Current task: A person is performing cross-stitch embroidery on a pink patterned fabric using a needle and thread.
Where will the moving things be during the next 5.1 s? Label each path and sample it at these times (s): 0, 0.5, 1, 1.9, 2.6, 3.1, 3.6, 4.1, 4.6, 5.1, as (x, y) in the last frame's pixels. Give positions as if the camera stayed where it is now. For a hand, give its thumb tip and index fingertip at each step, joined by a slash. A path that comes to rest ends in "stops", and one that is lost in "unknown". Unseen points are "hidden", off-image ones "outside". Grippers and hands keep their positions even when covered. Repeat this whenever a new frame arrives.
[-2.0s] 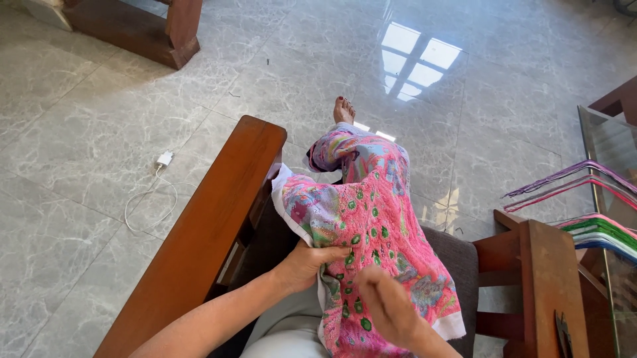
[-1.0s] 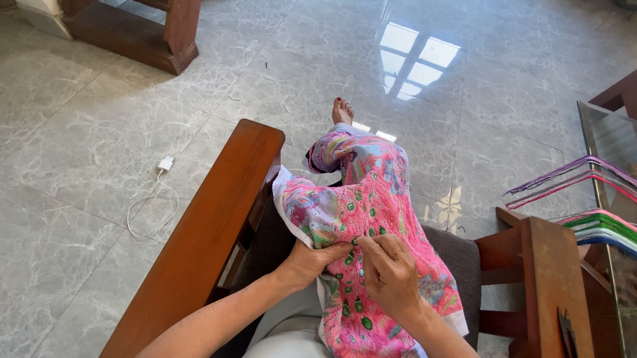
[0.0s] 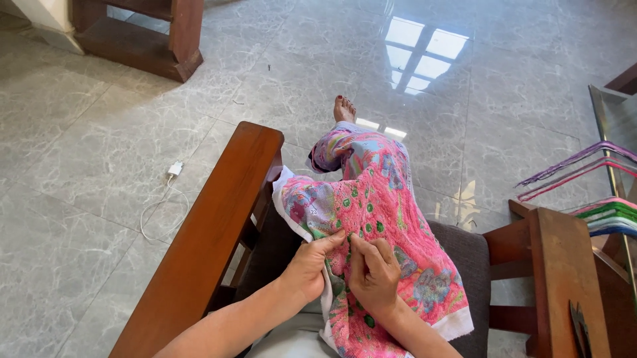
pink patterned cross-stitch fabric: (376, 221) (374, 219) (372, 218) (370, 212) (364, 273) (370, 260) (377, 247) (383, 235) (381, 234) (382, 227)
needle with green thread: (350, 236) (348, 240) (347, 240) (345, 218) hidden hidden hidden (390, 266) (378, 232) (391, 230)
left hand: (345, 233)/(346, 227) (347, 237)/(346, 232) (348, 237)/(346, 234) (349, 241)/(343, 220) (355, 283)/(349, 280) unknown
right hand: (356, 245)/(354, 235) (353, 248)/(354, 241) (352, 244)/(354, 240) (347, 215)/(347, 214) (369, 203)/(369, 209) (345, 308)/(348, 313) (364, 300)/(362, 298) (388, 248)/(385, 252) (385, 213)/(382, 210) (408, 223)/(404, 220)

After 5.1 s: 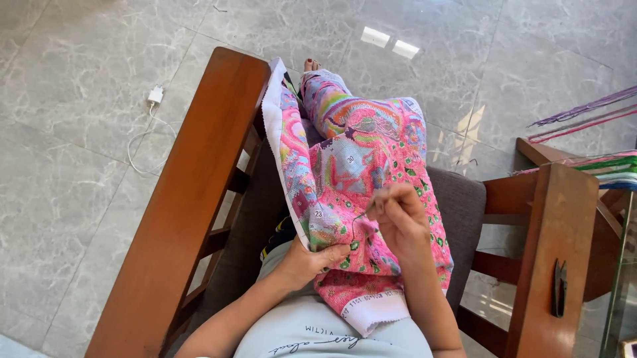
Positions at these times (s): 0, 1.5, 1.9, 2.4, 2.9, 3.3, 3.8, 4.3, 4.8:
pink patterned cross-stitch fabric: (360, 199) (367, 198) (363, 198) (363, 198) (365, 197) (370, 197) (368, 195) (379, 195) (379, 194)
needle with green thread: (366, 211) (362, 246) (359, 247) (361, 247) (362, 245) (365, 253) (370, 299) (385, 246) (386, 244)
left hand: (349, 255)/(346, 240) (353, 247)/(351, 232) (352, 250)/(352, 234) (355, 257)/(352, 239) (360, 253)/(354, 240) (369, 256)/(367, 230) (362, 256)/(358, 233) (372, 247)/(370, 228) (373, 246)/(373, 229)
right hand: (387, 205)/(383, 200) (372, 251)/(365, 244) (367, 248)/(362, 245) (366, 248)/(367, 242) (381, 243)/(379, 234) (375, 250)/(375, 237) (369, 332)/(371, 331) (394, 252)/(392, 241) (395, 251)/(393, 241)

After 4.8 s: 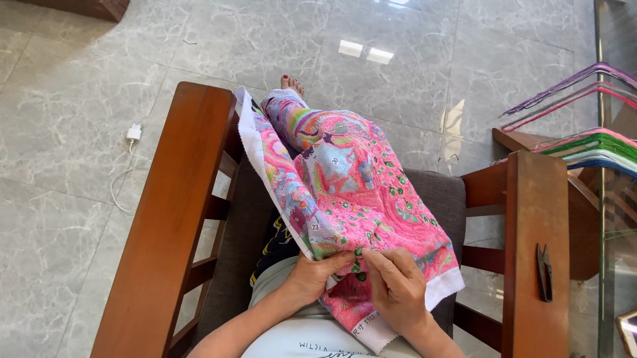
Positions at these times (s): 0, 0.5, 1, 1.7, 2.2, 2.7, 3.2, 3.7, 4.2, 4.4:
pink patterned cross-stitch fabric: (352, 204) (352, 204) (352, 204) (351, 202) (351, 200) (351, 200) (350, 200) (338, 201) (330, 198) (329, 198)
needle with green thread: (360, 254) (359, 253) (357, 250) (354, 248) (351, 251) (352, 251) (350, 254) (339, 258) (314, 251) (314, 245)
left hand: (352, 257)/(350, 239) (353, 256)/(349, 238) (353, 249)/(347, 231) (355, 243)/(351, 240) (351, 249)/(343, 245) (353, 248)/(346, 245) (350, 250)/(341, 247) (332, 256)/(335, 231) (323, 264)/(319, 248) (324, 265)/(319, 248)
right hand: (370, 259)/(366, 250) (368, 258)/(365, 249) (365, 256)/(362, 250) (361, 254)/(358, 252) (355, 258)/(355, 257) (357, 258)/(356, 255) (353, 259)/(356, 259) (341, 263)/(346, 237) (320, 251)/(314, 242) (318, 238)/(323, 245)

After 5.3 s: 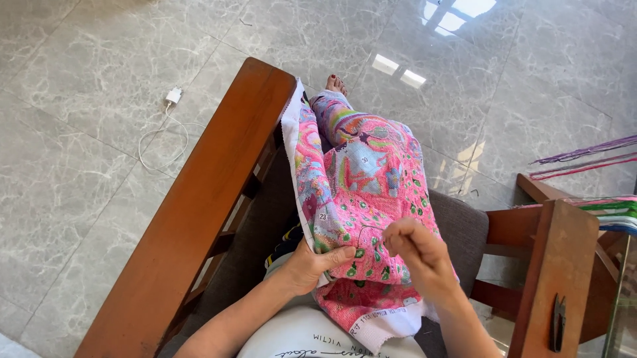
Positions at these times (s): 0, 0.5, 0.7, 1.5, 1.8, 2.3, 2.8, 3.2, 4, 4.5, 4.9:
needle with green thread: (383, 234) (365, 251) (364, 252) (364, 252) (363, 253) (362, 254) (364, 254) (359, 260) (367, 264) (372, 266) (369, 260)
left hand: (353, 253)/(352, 235) (352, 252)/(352, 230) (352, 253)/(352, 234) (355, 253)/(352, 224) (354, 253)/(354, 238) (352, 256)/(356, 239) (357, 255)/(360, 235) (361, 268)/(364, 243) (355, 269)/(351, 260) (360, 262)/(359, 239) (364, 261)/(361, 235)
right hand: (397, 240)/(384, 238) (376, 258)/(370, 247) (377, 258)/(369, 247) (383, 259)/(368, 250) (373, 256)/(370, 251) (371, 254)/(366, 254) (371, 254)/(372, 255) (373, 261)/(364, 256) (386, 303)/(377, 314) (379, 273)/(378, 262) (384, 266)/(378, 255)

